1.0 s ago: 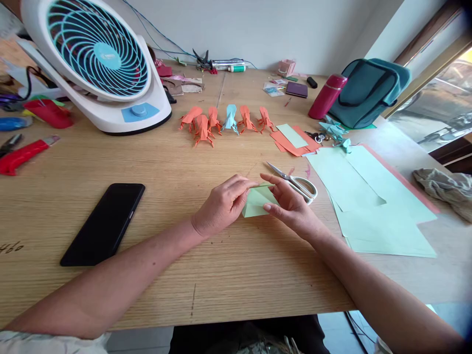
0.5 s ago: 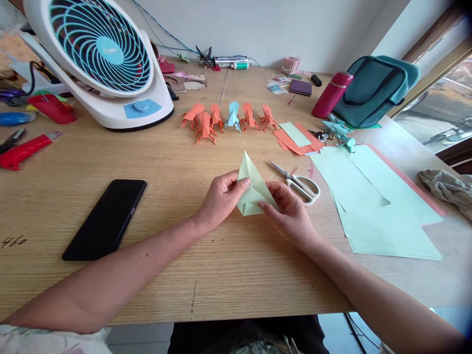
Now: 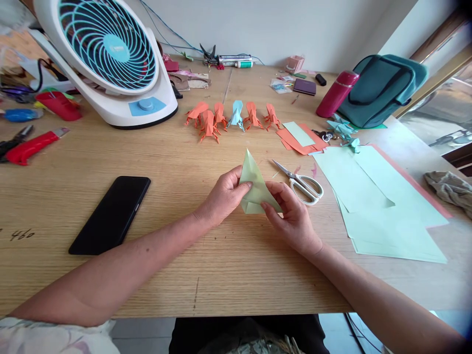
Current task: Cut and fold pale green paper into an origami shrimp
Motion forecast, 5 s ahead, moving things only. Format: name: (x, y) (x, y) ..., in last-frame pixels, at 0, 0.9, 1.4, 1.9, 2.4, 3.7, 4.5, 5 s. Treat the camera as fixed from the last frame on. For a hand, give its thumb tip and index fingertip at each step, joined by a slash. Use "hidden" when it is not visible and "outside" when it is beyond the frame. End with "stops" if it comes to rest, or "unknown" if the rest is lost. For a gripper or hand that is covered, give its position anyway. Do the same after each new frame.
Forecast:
folded pale green origami paper: (257, 190) (253, 198) (252, 199) (255, 210) (253, 216) (262, 221) (259, 227) (262, 228)
left hand: (254, 185)/(255, 185) (258, 175)/(263, 182) (260, 180)/(265, 181) (261, 200)/(268, 196) (263, 211)/(260, 203) (258, 210)/(267, 207) (255, 219)/(267, 215) (257, 215)/(269, 215)
right hand: (265, 205)/(261, 188) (258, 217)/(251, 191) (266, 214)/(253, 197) (274, 203)/(269, 201) (270, 210)/(264, 206) (280, 228)/(267, 222) (278, 233)/(269, 232) (281, 256)/(272, 245)

